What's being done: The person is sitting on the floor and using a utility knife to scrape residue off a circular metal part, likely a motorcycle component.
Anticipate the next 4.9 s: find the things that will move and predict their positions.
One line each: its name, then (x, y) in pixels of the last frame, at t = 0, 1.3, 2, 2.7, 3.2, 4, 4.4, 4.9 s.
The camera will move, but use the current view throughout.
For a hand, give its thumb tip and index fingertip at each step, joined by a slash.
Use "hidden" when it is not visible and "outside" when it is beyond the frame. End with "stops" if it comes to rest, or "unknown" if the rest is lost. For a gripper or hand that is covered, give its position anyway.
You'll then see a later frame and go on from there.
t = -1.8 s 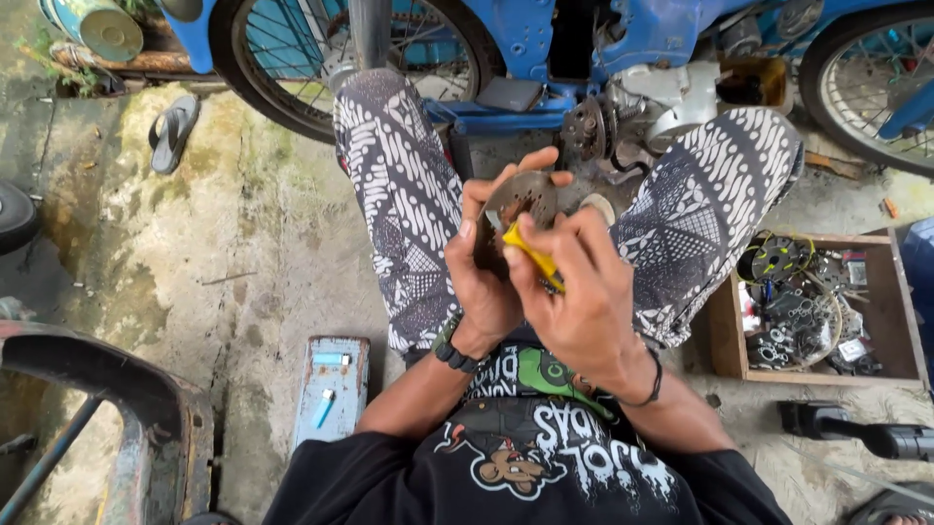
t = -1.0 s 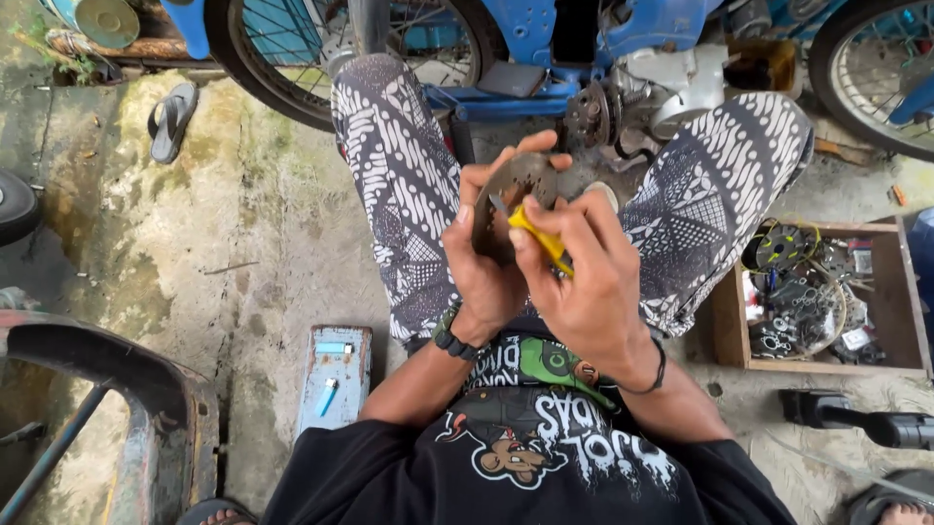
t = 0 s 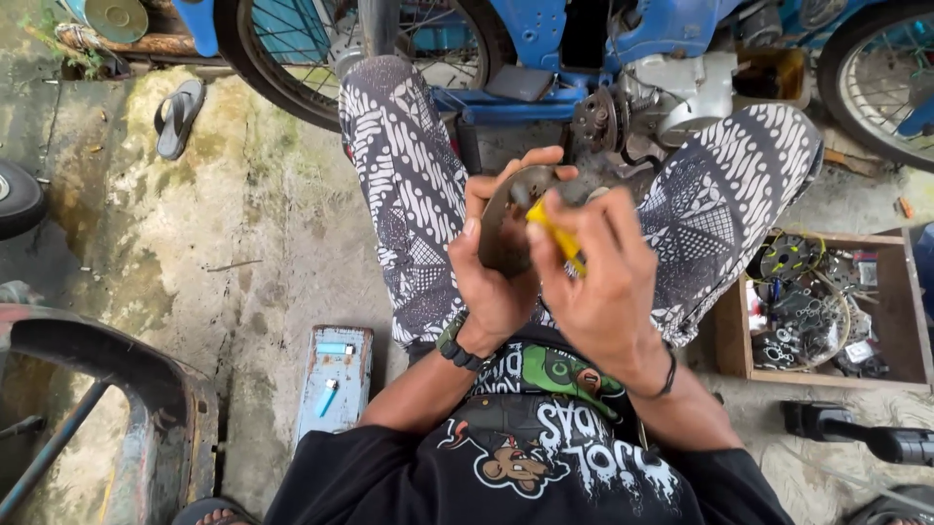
round metal clutch plate: (518, 217) (512, 219) (513, 217) (513, 218) (510, 221) (509, 219) (532, 206) (533, 197)
yellow utility knife: (553, 232) (537, 241) (544, 233) (546, 239) (561, 225) (575, 220) (585, 205) (589, 199)
left hand: (475, 224)/(516, 209) (466, 227)/(512, 203) (467, 222)/(510, 203) (467, 228)/(506, 210) (469, 231)/(505, 210) (446, 229)/(497, 179) (478, 226)/(534, 136) (473, 178)/(531, 127)
right hand: (536, 228)/(549, 205) (518, 239)/(530, 220) (527, 230)/(540, 216) (527, 233)/(540, 226) (540, 216)/(554, 202) (568, 209)/(568, 187) (576, 196)/(575, 188) (570, 193)/(583, 170)

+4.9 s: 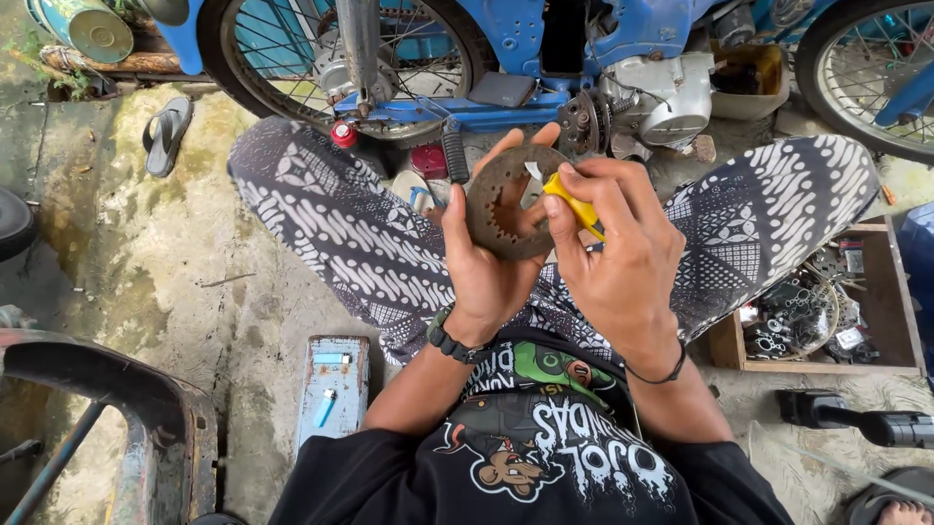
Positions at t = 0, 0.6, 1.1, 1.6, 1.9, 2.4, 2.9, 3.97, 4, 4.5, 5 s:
round metal clutch plate: (518, 201) (516, 210) (511, 213) (509, 215) (510, 214) (503, 212) (503, 214) (498, 216) stops
yellow utility knife: (572, 203) (539, 232) (537, 233) (539, 229) (535, 231) (525, 239) (527, 237) (516, 244) (512, 247) (520, 240) (535, 223)
left hand: (458, 184)/(514, 133) (471, 210)/(516, 151) (467, 218)/(507, 161) (463, 221)/(505, 173) (463, 222)/(504, 163) (457, 218)/(494, 160) (456, 220)/(493, 160) (453, 225)/(489, 167) (449, 222)/(487, 165) (449, 222)/(487, 159) (447, 233)/(484, 166)
right hand: (554, 197)/(565, 175) (519, 224)/(534, 215) (519, 230)/(529, 209) (520, 222)/(534, 207) (516, 225)/(530, 213) (504, 236)/(514, 214) (503, 233)/(517, 213) (501, 235)/(512, 216) (493, 247)/(503, 224) (501, 236)/(515, 225) (518, 214)/(529, 198)

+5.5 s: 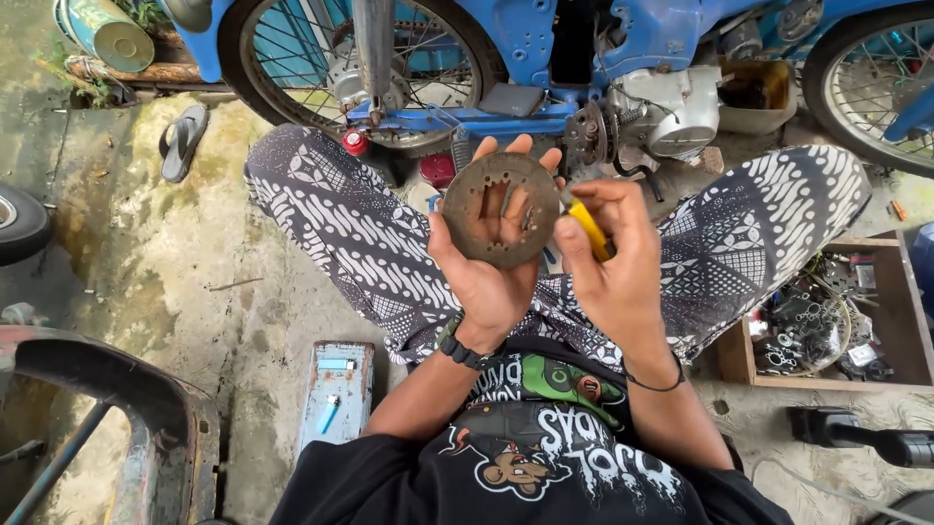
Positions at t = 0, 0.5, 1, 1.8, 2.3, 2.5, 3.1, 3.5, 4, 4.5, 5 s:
round metal clutch plate: (501, 209) (523, 205) (505, 195) (503, 204) (506, 209) (505, 210) (499, 210) (496, 206) (493, 209) (485, 215) (484, 216)
yellow utility knife: (587, 226) (599, 203) (379, 383) (554, 204) (534, 224) (541, 213) (527, 236) (524, 224) (529, 220) (521, 215) (521, 213)
left hand: (425, 215)/(485, 139) (455, 203)/(535, 139) (445, 192)/(502, 127) (450, 192)/(510, 142) (461, 212)/(510, 159) (459, 212)/(507, 164) (448, 218)/(502, 171) (446, 206)/(493, 152) (444, 215)/(491, 162) (438, 221)/(484, 180) (436, 226)/(484, 199)
right hand: (565, 212)/(573, 187) (564, 197)/(580, 176) (372, 402)/(357, 353) (535, 198)/(547, 182) (514, 221)/(529, 216) (516, 214)/(529, 207) (507, 230)/(519, 223) (506, 221)/(516, 207) (512, 210)/(519, 198) (504, 210)/(513, 200) (503, 205)/(510, 196)

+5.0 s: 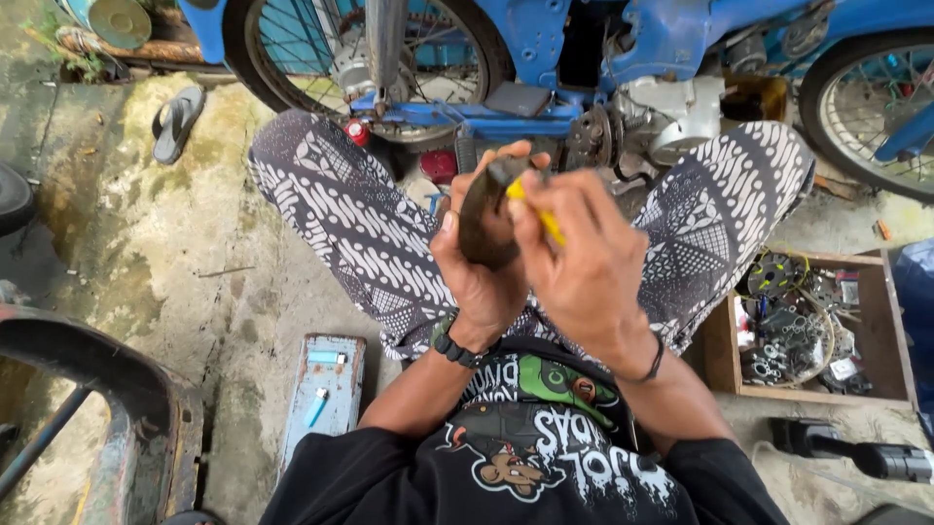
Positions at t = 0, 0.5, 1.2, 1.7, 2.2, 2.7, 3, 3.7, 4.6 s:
round metal clutch plate: (498, 210) (487, 197) (505, 205) (513, 206) (514, 212) (516, 213) (516, 216) (513, 218) (509, 219)
yellow utility knife: (536, 209) (487, 264) (572, 222) (531, 243) (526, 252) (531, 251) (540, 234) (542, 235) (525, 250)
left hand: (449, 217)/(499, 192) (423, 203)/(475, 139) (440, 205)/(504, 139) (460, 215)/(514, 142) (465, 221)/(513, 146) (464, 221)/(520, 156) (464, 225)/(521, 161) (463, 230)/(517, 161) (456, 230)/(508, 157)
right hand: (518, 199)/(526, 191) (475, 271)/(486, 258) (553, 218)/(565, 200) (513, 240)/(526, 225) (509, 244)/(521, 234) (512, 245)/(526, 232) (521, 228)/(537, 226) (522, 230)/(538, 222) (505, 246)/(519, 237)

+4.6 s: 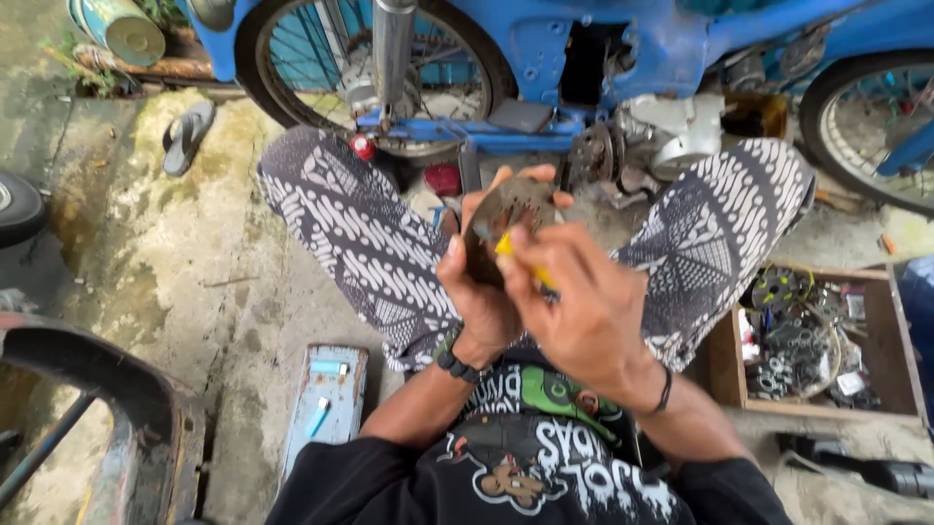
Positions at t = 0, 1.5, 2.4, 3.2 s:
yellow utility knife: (525, 261) (544, 246) (535, 249) (524, 263)
left hand: (458, 241)/(509, 170) (461, 237)/(510, 172) (459, 229)/(510, 166) (462, 222)/(527, 160)
right hand: (506, 256)/(519, 248) (528, 242)/(540, 231) (517, 244)/(527, 233) (516, 257)/(523, 246)

